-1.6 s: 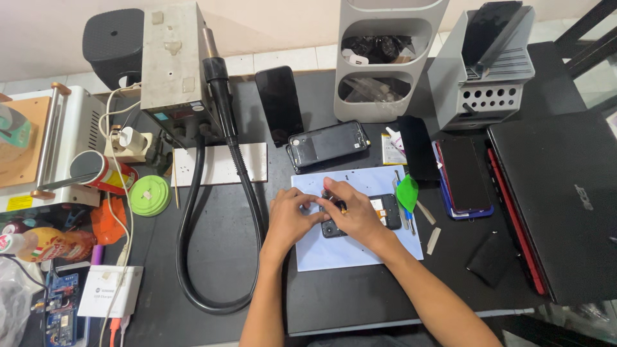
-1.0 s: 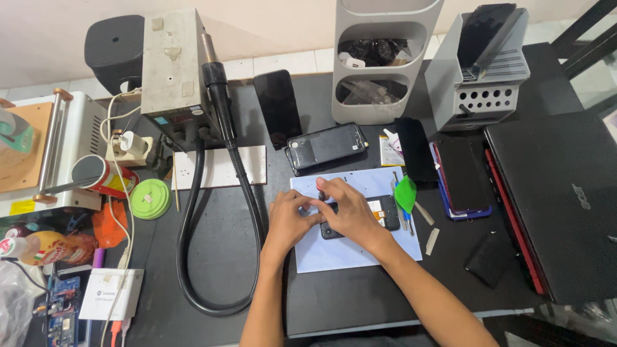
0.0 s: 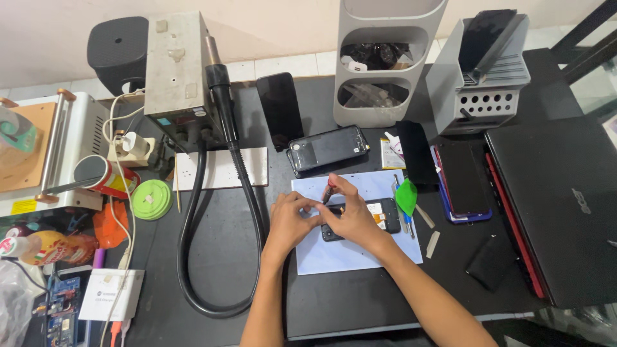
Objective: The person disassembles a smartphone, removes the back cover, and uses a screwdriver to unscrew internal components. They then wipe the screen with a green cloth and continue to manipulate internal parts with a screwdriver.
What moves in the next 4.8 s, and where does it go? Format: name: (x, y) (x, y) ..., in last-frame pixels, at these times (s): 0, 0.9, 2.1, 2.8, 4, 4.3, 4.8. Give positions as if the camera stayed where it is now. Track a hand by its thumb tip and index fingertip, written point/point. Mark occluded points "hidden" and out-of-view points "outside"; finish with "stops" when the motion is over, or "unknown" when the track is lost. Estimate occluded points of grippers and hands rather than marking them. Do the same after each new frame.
black precision screwdriver with red cap: (328, 194) (329, 194) (326, 197) (347, 179) (349, 176) (348, 178) (334, 194)
left hand: (326, 219)/(318, 206) (328, 220)/(320, 207) (318, 210)/(317, 206) (321, 210)/(319, 210) (306, 183)/(307, 180) (312, 184)/(310, 181) (316, 194)/(314, 190)
right hand: (319, 204)/(329, 171) (321, 206)/(334, 174) (321, 208)/(328, 177) (338, 188)/(360, 155) (340, 182)/(364, 149) (339, 185)/(362, 151) (327, 208)/(338, 173)

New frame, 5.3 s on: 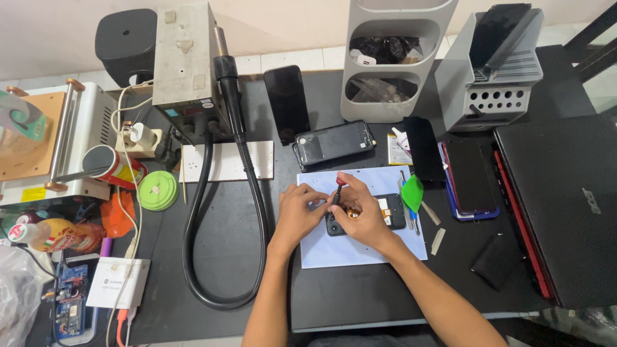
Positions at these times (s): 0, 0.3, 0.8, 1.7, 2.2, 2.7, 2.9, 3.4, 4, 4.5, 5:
black precision screwdriver with red cap: (336, 196) (335, 200) (339, 196) (325, 210) (334, 201) (335, 202) (333, 203) (338, 200) (337, 199) (347, 186) (354, 181)
left hand: (333, 206)/(327, 199) (331, 204)/(328, 199) (330, 205)/(329, 199) (325, 207)/(327, 199) (328, 204)/(326, 200) (328, 204)/(326, 200) (328, 204)/(326, 199) (332, 205)/(328, 201) (327, 206)/(327, 202) (333, 226)/(332, 215) (322, 202)/(325, 198)
right hand: (332, 210)/(339, 173) (333, 213)/(336, 179) (336, 210)/(340, 175) (328, 220)/(328, 201) (329, 215)/(332, 186) (332, 219)/(331, 184) (331, 218)/(332, 185) (336, 214)/(336, 187) (334, 213)/(335, 181) (341, 203)/(352, 164) (349, 195)/(361, 158)

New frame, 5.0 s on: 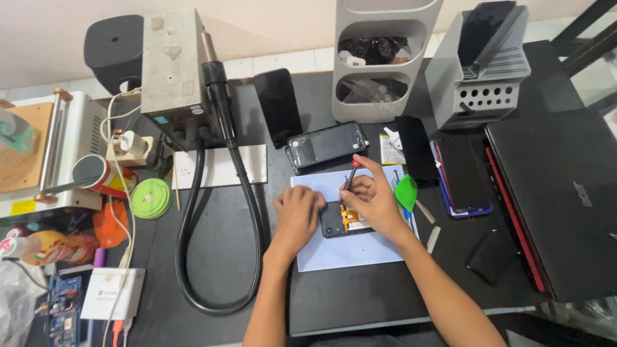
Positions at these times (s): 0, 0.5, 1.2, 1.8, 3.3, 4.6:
black precision screwdriver with red cap: (349, 181) (337, 191) (355, 202) (350, 208) (337, 219) (349, 212)
left hand: (317, 204)/(320, 199) (303, 183)/(301, 179) (340, 215)/(332, 202) (340, 214)/(332, 201) stops
right hand: (344, 196)/(355, 158) (332, 207)/(338, 168) (350, 219)/(360, 180) (345, 224)/(355, 189) (333, 233)/(333, 210) (345, 227)/(351, 197)

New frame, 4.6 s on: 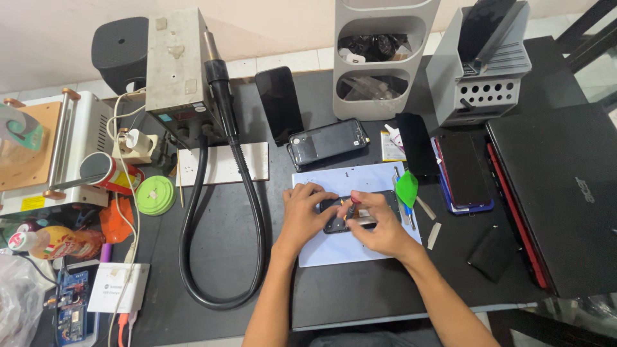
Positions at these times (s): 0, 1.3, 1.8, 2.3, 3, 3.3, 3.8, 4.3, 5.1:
black precision screwdriver with red cap: (351, 209) (366, 193) (382, 185) (378, 187) (374, 188) (386, 182) (413, 175) (417, 173) (396, 178)
opened black smartphone with exposed battery and orange flex cable: (361, 212) (359, 213) (361, 212) (361, 212) (357, 213) (357, 213) (357, 213) (357, 213) (338, 215)
left hand: (338, 210)/(334, 198) (344, 234)/(340, 228) (344, 230)/(339, 229) (341, 231)/(340, 228) (345, 228)/(338, 221) (310, 177)/(308, 174) (306, 177)/(306, 176) (327, 187)/(326, 179) (346, 238)/(349, 198)
right hand: (347, 224)/(352, 195) (361, 208)/(377, 169) (375, 194)/(397, 161) (370, 199)/(392, 165) (367, 200)/(388, 167) (379, 191)/(404, 160) (401, 180)/(436, 154) (407, 178)/(444, 154) (388, 187)/(417, 159)

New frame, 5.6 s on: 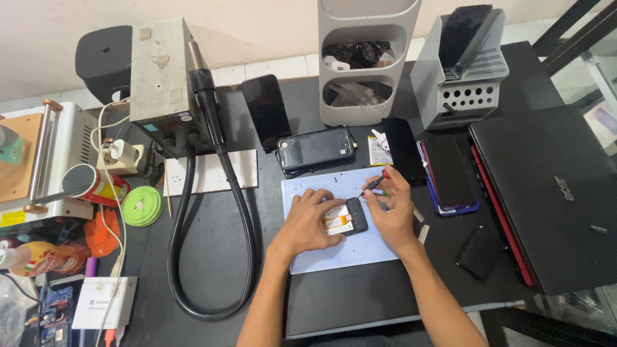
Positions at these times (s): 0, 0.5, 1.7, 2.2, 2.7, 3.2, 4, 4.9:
black precision screwdriver with red cap: (373, 184) (358, 187) (367, 182) (365, 183) (365, 185) (376, 179) (378, 176) (370, 180)
left hand: (339, 242)/(343, 204) (339, 243)/(344, 205) (339, 243)/(344, 205) (355, 220)/(351, 200) (357, 203)/(356, 200) (358, 201)/(355, 199) (353, 195)/(353, 194) (303, 182)/(299, 181)
right hand: (366, 194)/(386, 168) (357, 197)/(362, 172) (360, 195)/(374, 165) (358, 192)/(372, 162) (361, 192)/(371, 166) (372, 184)/(390, 160) (374, 182)/(393, 154) (364, 190)/(377, 161)

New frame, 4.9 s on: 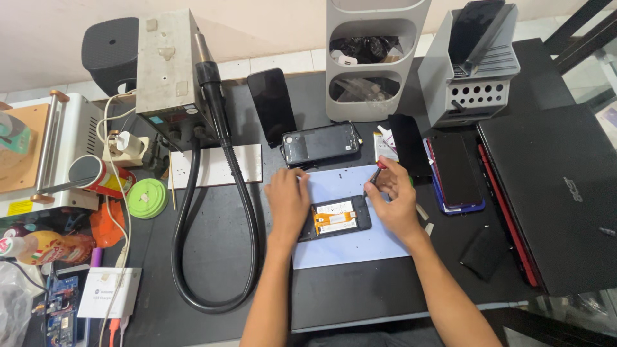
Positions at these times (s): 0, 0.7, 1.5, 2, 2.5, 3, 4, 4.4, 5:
black precision screwdriver with red cap: (374, 176) (370, 192) stops
left hand: (307, 178)/(303, 177) (300, 179)/(299, 176) (350, 205)/(348, 199) (350, 204)/(348, 199) (351, 203)/(352, 199) (351, 208)/(354, 202) (354, 214)/(354, 206) (352, 214)/(354, 208) (360, 215)/(358, 209)
right hand: (368, 187)/(382, 158) (359, 201)/(369, 178) (360, 206)/(369, 178) (361, 207)/(369, 178) (363, 204)/(376, 171) (362, 205)/(374, 175) (366, 203)/(377, 176) (363, 209)/(373, 181) (365, 205)/(378, 173)

